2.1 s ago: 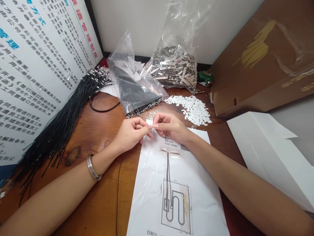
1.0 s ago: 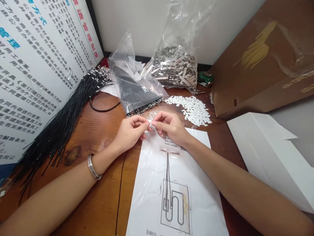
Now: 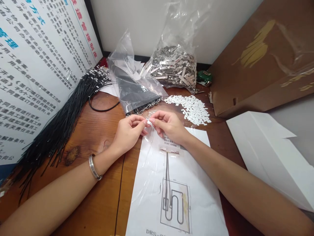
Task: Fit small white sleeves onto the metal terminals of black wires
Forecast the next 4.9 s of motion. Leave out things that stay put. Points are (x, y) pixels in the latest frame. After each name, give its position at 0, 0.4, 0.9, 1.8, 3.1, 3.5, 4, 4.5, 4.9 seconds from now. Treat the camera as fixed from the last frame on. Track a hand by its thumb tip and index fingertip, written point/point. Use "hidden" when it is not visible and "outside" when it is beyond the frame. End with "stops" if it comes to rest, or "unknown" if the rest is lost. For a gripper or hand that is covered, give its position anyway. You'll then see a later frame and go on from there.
black wire with metal terminal: (122, 174) (121, 174) (121, 174) (124, 172) (132, 172) (130, 169) stops
small white sleeve: (149, 123) (148, 123) (148, 121) (149, 121) (148, 119) (136, 110) stops
left hand: (150, 121)/(146, 123) (150, 121)/(146, 123) (151, 121)/(147, 124) (152, 120)/(149, 123) (150, 118)/(148, 122) (140, 111)/(137, 113) stops
right hand: (149, 119)/(151, 123) (148, 120)/(152, 123) (148, 121)/(152, 124) (150, 118)/(152, 122) (150, 119)/(151, 118) (155, 120)/(148, 109) (159, 119)/(148, 110) (153, 121)/(146, 108) (153, 121)/(146, 109)

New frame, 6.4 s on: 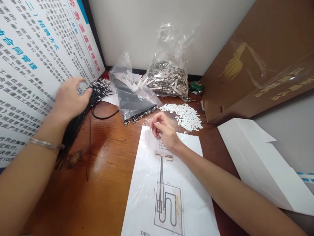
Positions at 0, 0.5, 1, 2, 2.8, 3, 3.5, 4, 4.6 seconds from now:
left hand: (94, 90)/(91, 87) (94, 146)/(88, 154) (109, 134)/(106, 141) (128, 125)/(130, 118) (125, 127)/(123, 123) (125, 125)/(122, 122) (125, 125)/(123, 124) (127, 125)/(123, 125) (128, 123)/(122, 124)
right hand: (155, 124)/(156, 123) (161, 123)/(161, 123) (182, 116)/(180, 115) (157, 117)/(154, 118) (134, 123)/(132, 124) (130, 122)/(127, 124) (129, 121)/(127, 124) (132, 124)/(130, 126) (132, 123)/(131, 125)

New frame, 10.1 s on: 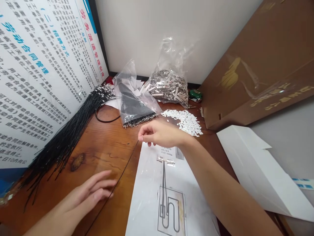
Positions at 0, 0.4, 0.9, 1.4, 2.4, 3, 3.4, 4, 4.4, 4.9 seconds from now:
black wire with metal terminal: (119, 180) (117, 187) (127, 181) (124, 173) (119, 176) (118, 177) stops
black wire with metal terminal: (119, 180) (117, 187) (127, 181) (124, 173) (119, 176) (118, 177) stops
small white sleeve: hidden (148, 142) (150, 134) stops
left hand: (103, 196)/(110, 174) (144, 140)/(146, 146) (150, 129)/(146, 131) stops
right hand: (141, 140)/(142, 144) (144, 137)/(144, 142) (149, 126)/(150, 127) (147, 128)/(147, 128) stops

